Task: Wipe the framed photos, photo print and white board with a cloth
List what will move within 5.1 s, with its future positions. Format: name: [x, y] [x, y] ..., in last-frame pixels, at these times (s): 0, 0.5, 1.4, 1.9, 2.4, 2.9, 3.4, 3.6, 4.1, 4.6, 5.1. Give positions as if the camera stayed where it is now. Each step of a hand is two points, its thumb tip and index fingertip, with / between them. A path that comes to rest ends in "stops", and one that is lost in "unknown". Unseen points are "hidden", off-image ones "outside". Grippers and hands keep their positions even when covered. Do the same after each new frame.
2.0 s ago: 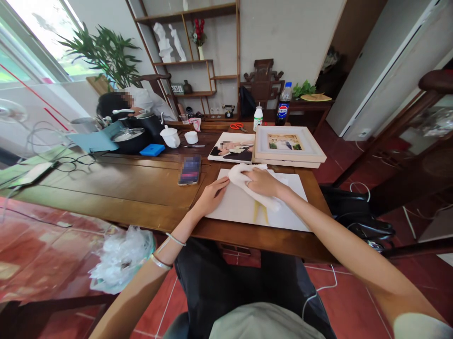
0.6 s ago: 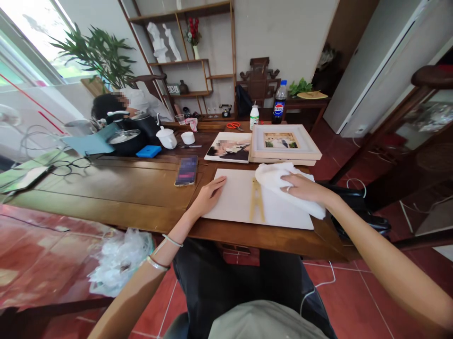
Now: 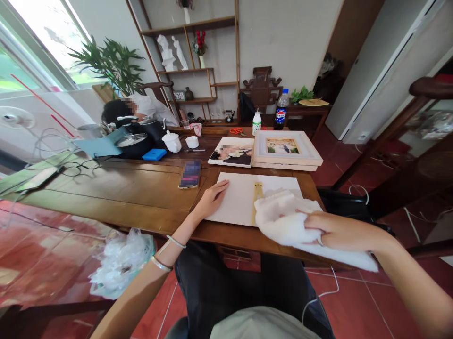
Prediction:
white cloth: [297, 226] [281, 191] [278, 195] [268, 188] [271, 207] [266, 184] [247, 215] [252, 189] [249, 207] [241, 179] [286, 190]
right hand: [320, 239]/[308, 241] [269, 195]/[262, 191] [275, 212]/[256, 203] [276, 204]/[265, 203] [291, 235]/[271, 232] [267, 193]/[256, 186] [245, 238]/[230, 234] [251, 205]/[234, 198] [261, 226]/[246, 232] [233, 179]/[225, 178] [285, 194]/[275, 189]

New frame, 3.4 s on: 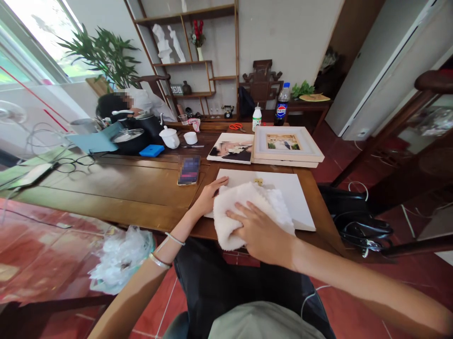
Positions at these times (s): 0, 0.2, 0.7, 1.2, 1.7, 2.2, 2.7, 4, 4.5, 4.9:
white cloth: [248, 213] [252, 186] [250, 204] [241, 175] [287, 188] [289, 203] [294, 218] [280, 188] [266, 215] [260, 179]
right hand: [245, 236]/[230, 232] [251, 203]/[234, 196] [262, 224]/[246, 230] [233, 176]/[224, 175] [286, 192]/[275, 186] [300, 212]/[286, 207] [309, 242]/[287, 239] [271, 188]/[259, 181] [268, 244]/[253, 243] [247, 190]/[239, 184]

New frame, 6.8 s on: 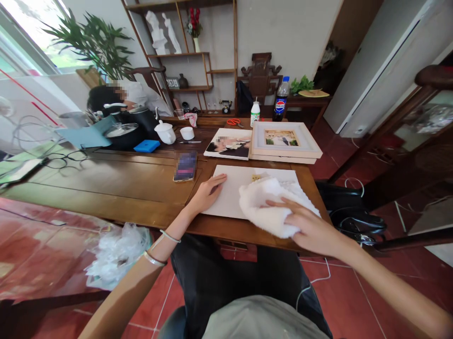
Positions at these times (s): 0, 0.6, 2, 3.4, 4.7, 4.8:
white cloth: [275, 203] [282, 206] [273, 178] [278, 192] [293, 190] [290, 190]
left hand: [223, 186]/[229, 179] [224, 186]/[230, 179] [225, 188]/[230, 180] [221, 185]/[228, 179] [212, 172]/[213, 175] [212, 175]/[215, 178]
right hand: [298, 231]/[281, 234] [293, 235]/[272, 234] [271, 172]/[266, 174] [282, 194]/[265, 189] [306, 222]/[305, 229] [305, 222]/[305, 228]

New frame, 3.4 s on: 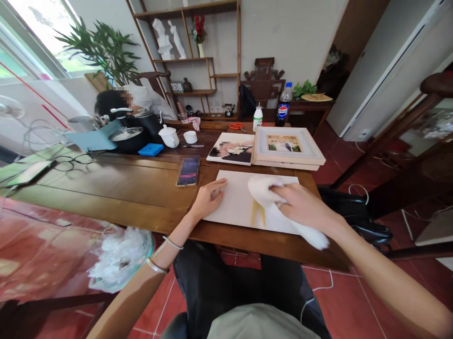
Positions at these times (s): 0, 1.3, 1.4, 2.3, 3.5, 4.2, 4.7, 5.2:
white cloth: [280, 200] [295, 198] [292, 198] [280, 176] stops
dark wedding photo board with white back: [258, 201] [258, 201] [250, 200] [197, 213] [213, 221] [211, 219] [211, 219] [212, 201]
white couple photo print: [232, 149] [232, 149] [232, 149] [232, 149] [232, 149] [232, 147] [232, 148] [225, 130]
left hand: [223, 192]/[229, 185] [214, 179]/[215, 181] [214, 182]/[217, 184] [146, 184]/[143, 180] [187, 261]/[194, 236] [194, 246]/[197, 224] [195, 247]/[196, 231] [201, 219]/[197, 209]
right hand: [284, 203]/[267, 197] [308, 231]/[307, 238] [307, 231]/[307, 238] [226, 227]/[208, 203] [242, 192]/[238, 188] [225, 164]/[218, 144] [226, 158]/[216, 147] [233, 129]/[224, 126]

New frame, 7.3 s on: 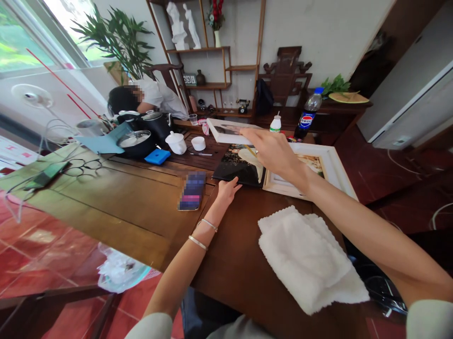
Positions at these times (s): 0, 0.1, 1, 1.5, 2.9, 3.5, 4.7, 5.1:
dark wedding photo board with white back: [241, 166] [240, 167] [234, 173] [234, 177] hidden hidden hidden hidden
white couple photo print: [235, 132] [235, 136] [240, 153] [239, 159] [240, 161] stops
framed wedding photo with golden arch: [304, 169] [304, 169] [304, 169] [304, 169] [304, 169] [304, 169] [305, 166] [316, 157]
left hand: [239, 176]/[234, 178] [241, 176]/[233, 181] [243, 178]/[233, 180] [241, 180]/[234, 179] [225, 171]/[236, 181] [226, 172]/[235, 181] [278, 162]/[271, 164] [279, 157]/[270, 161]
right hand: [259, 143]/[239, 134] [252, 146]/[234, 138] [234, 165]/[223, 158] [231, 168]/[223, 160] [242, 185]/[241, 160] [266, 191]/[262, 167] [338, 176]/[341, 178] [363, 175]/[368, 177]

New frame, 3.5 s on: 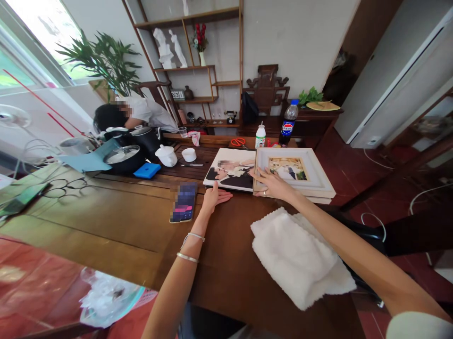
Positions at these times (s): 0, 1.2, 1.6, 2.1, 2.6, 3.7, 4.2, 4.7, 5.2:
white cloth: [297, 255] [297, 255] [297, 255] [297, 255] [297, 252] [373, 268] [301, 259] [303, 261] [325, 254]
framed wedding photo with golden arch: [289, 169] [291, 170] [297, 160] [240, 205] [190, 275] [255, 269] [263, 259] [263, 248] [263, 258]
left hand: [218, 181]/[227, 189] [266, 167]/[260, 169] [265, 163]/[258, 167] [200, 231]/[191, 215] [136, 310]/[134, 293] [218, 276]/[213, 247] [230, 257]/[226, 241] [230, 251]/[228, 240] [233, 270]/[221, 234]
right hand: [257, 196]/[252, 173] [319, 176]/[323, 178] [337, 174]/[342, 175] [334, 230]/[335, 235] [320, 252]/[329, 256] [422, 276]/[428, 273] [333, 259]/[345, 239] [309, 330]/[305, 313] [329, 309]/[329, 303]

